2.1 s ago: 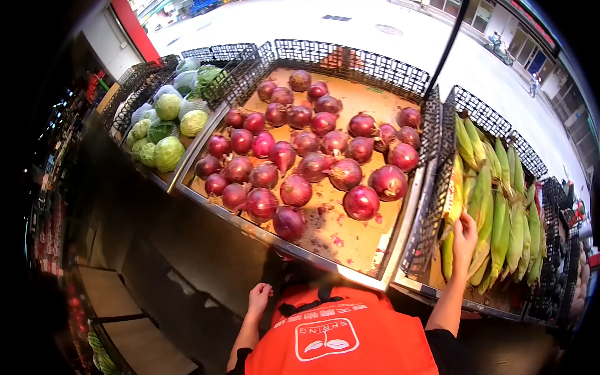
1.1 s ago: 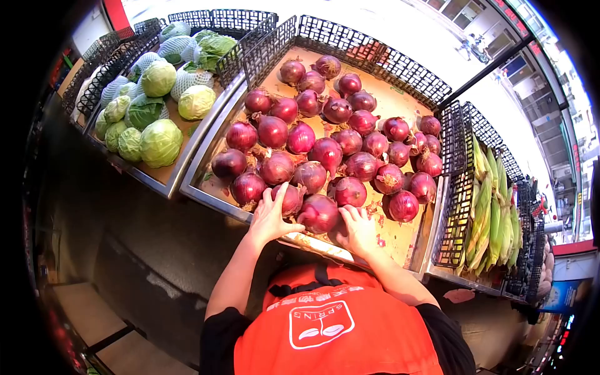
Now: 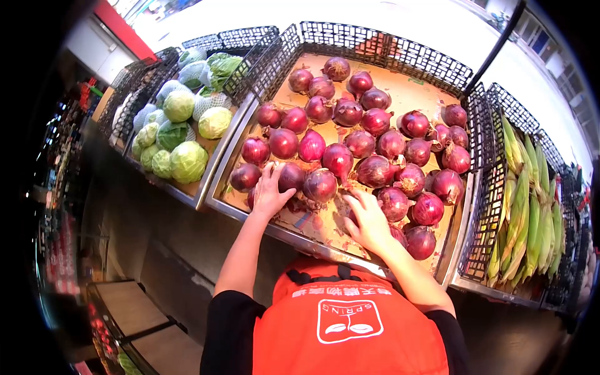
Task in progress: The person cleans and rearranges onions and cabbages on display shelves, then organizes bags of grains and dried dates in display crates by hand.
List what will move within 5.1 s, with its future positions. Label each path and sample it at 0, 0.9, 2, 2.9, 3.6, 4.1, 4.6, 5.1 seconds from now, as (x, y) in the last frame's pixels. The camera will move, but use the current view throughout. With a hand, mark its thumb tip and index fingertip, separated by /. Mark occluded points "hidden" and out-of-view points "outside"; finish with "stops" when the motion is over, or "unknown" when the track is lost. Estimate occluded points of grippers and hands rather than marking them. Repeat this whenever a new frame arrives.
red onion: (377, 213) (394, 203) stops
red onion: (392, 203) (414, 184) (437, 165) stops
red onion: (320, 185) (334, 188) (366, 201) stops
red onion: (290, 178) (260, 192) stops
red onion: (283, 142) (283, 142) (279, 137) (267, 129) stops
bunch of onion skin scraps: hidden hidden (303, 195) (283, 190) (294, 178) (296, 171) (296, 175) (302, 179)
left hand: (292, 192)/(282, 164) (324, 202)/(333, 165) (312, 156)/(320, 139) (275, 180)/(285, 168) (286, 167)/(294, 154) (305, 155)/(307, 141) (281, 166)/(295, 155) (292, 152)/(300, 143)
right hand: (348, 219)/(348, 196) (393, 186)/(423, 174) (359, 190)/(367, 182) (286, 205)/(290, 185) (307, 181)/(325, 162) (306, 169)/(318, 163) (307, 191)/(314, 174) (319, 200)/(329, 182)

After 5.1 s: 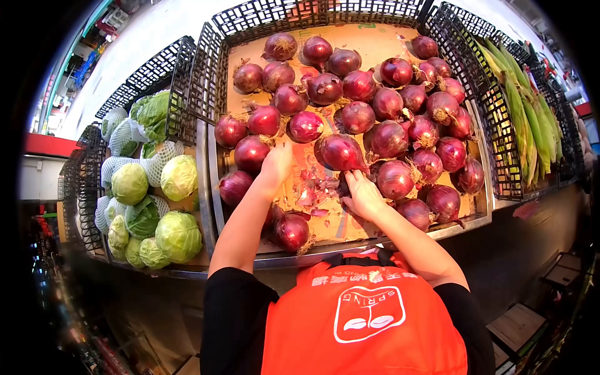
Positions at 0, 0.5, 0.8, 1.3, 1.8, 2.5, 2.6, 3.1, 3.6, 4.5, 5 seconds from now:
bunch of onion skin scraps: (317, 187) (314, 189) (315, 196) (321, 187) (317, 183) (270, 201) (271, 202) (278, 206) (304, 190) (307, 197) (299, 194)
left hand: (284, 162)/(287, 147) (303, 214)/(305, 167) (309, 203)/(318, 179) (317, 179)/(324, 173) (310, 167)/(319, 172) (257, 172)/(267, 179) (259, 175)/(267, 181) (266, 181)/(275, 186) (293, 174)/(302, 172) (303, 175)/(317, 174) (282, 171)/(289, 192)
right hand: (346, 199)/(346, 175) (338, 205)/(339, 177) (329, 206)/(327, 188) (324, 183)/(321, 176) (326, 201)/(317, 187) (319, 205)/(317, 200) (330, 185)/(328, 180) (321, 173)/(321, 171) (313, 194)/(307, 186) (310, 201)/(312, 196) (322, 133)/(321, 123)

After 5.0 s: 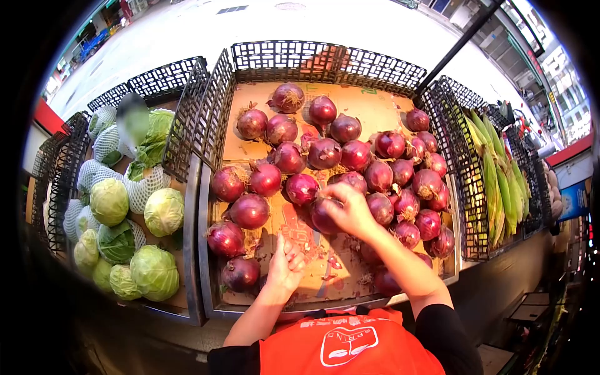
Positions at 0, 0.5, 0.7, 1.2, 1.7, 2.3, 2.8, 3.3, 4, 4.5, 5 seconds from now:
red onion: (276, 289) (276, 289) (276, 289) (276, 289) (276, 289) (276, 289) (322, 291) stops
dark red onion: (241, 273) (241, 273) (241, 273) (241, 273) (241, 273) (247, 274) (287, 263) (294, 267) stops
red onion: (226, 238) (226, 238) (226, 238) (226, 238) (226, 238) (238, 237) (311, 231) stops
bunch of onion skin scraps: (294, 257) (281, 254) (281, 248) (303, 251) (206, 279) hidden hidden (207, 271) hidden hidden (293, 313)
left hand: (278, 231)/(283, 253) (272, 231)/(274, 251) (272, 228)/(275, 246) (291, 230)/(307, 238) (202, 267)/(214, 270) (225, 254)/(218, 238) (323, 253)/(331, 245) (216, 259)/(223, 260) (231, 257)/(229, 264) (232, 259)/(243, 278) (271, 281)/(303, 285)
right hand: (325, 204)/(325, 194) (306, 140)/(306, 130) (310, 130)/(306, 127) (308, 247)/(301, 241) (266, 269)/(262, 244) (244, 241)/(249, 237) (325, 250)/(333, 231) (335, 265)/(338, 249) (334, 272)/(335, 261) (333, 276)/(334, 266) (292, 327)/(282, 309)

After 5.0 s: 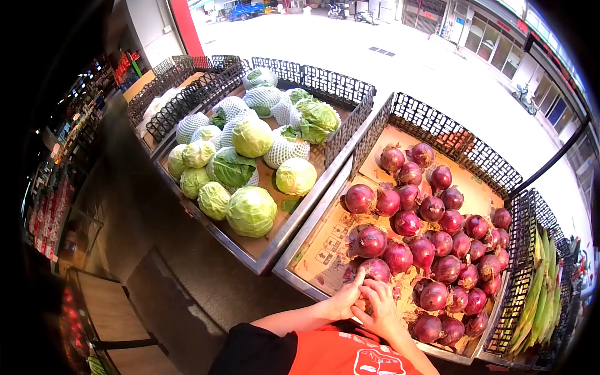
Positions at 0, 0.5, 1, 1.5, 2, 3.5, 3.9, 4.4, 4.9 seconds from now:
pale green bare cabbage: (252, 137) (252, 137) (252, 137) (252, 137) (250, 137) (273, 119) stops
leafy cabbage in white foam net: (317, 120) (317, 120) (317, 120) (317, 120) (317, 120) (316, 121) (313, 115) (300, 106) (324, 119)
green outer cabbage leaves: hidden hidden (318, 118) (318, 118) (318, 118) (331, 110) (331, 99) (320, 76) (326, 105)
left hand: (360, 268)/(379, 285) (340, 286)/(367, 295) (328, 284)/(339, 294) (244, 207)/(241, 226) (217, 193)/(212, 208) (228, 173)/(221, 188) (224, 174)/(218, 188) (232, 166)/(225, 179) (234, 167)/(226, 181)
right hand: (355, 310)/(362, 288) (349, 315)/(350, 311) (333, 323)/(330, 314) (265, 201)/(273, 177) (242, 145)/(254, 115) (340, 100)/(341, 102) (345, 85)/(343, 89) (331, 55)/(330, 57) (330, 108)/(338, 98)

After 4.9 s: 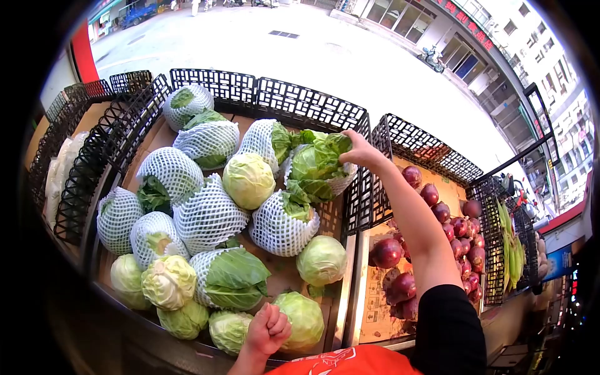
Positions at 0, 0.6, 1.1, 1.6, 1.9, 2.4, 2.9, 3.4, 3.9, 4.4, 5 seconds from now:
green outer cabbage leaves: (328, 150) (329, 142) (342, 114) (272, 307) (270, 335) (306, 373) outside outside (329, 369) (336, 363) outside
small dark green leaf scrap: (316, 292) (316, 292) (316, 292) (316, 292) (316, 292) (316, 292) (316, 292) (315, 283) (323, 348) (343, 348) outside
left hand: (262, 301)/(268, 326) (261, 300)/(265, 324) (257, 297)/(262, 321) (255, 299)/(272, 291) (256, 334)/(269, 318) outside/(311, 361) outside/(308, 367) outside outside/(333, 367) (338, 364)/(337, 352) outside
right hand: (339, 157)/(339, 136) (343, 149)/(344, 141) (357, 123)/(355, 118) (301, 320)/(285, 303) (288, 366)/(272, 342) outside/(310, 370) (338, 317)/(333, 303) (322, 293)/(321, 291) (326, 352)/(318, 352) (350, 354)/(342, 349) outside

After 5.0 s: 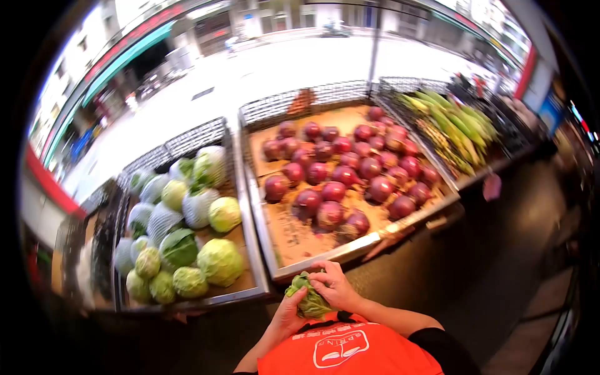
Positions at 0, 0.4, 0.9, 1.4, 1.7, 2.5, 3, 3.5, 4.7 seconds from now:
green outer cabbage leaves: (310, 295) (415, 314) (460, 275) (465, 253) (458, 249) hidden hidden hidden hidden
small dark green leaf scrap: (351, 291) (433, 303) hidden hidden hidden hidden hidden hidden hidden
left hand: (304, 288)/(310, 279) (420, 303)/(422, 301) (462, 265)/(464, 268) (466, 244)/(468, 248) (455, 238)/(459, 242) (448, 230)/(447, 231) (442, 313)/(429, 315) outside outside
right hand: (312, 284)/(310, 278) (426, 300)/(432, 291) (480, 284)/(480, 278) (484, 322)/(483, 321) (483, 320)/(483, 320) (493, 263)/(492, 263) (473, 254)/(472, 256) (420, 299)/(419, 299) (274, 348)/(275, 345)

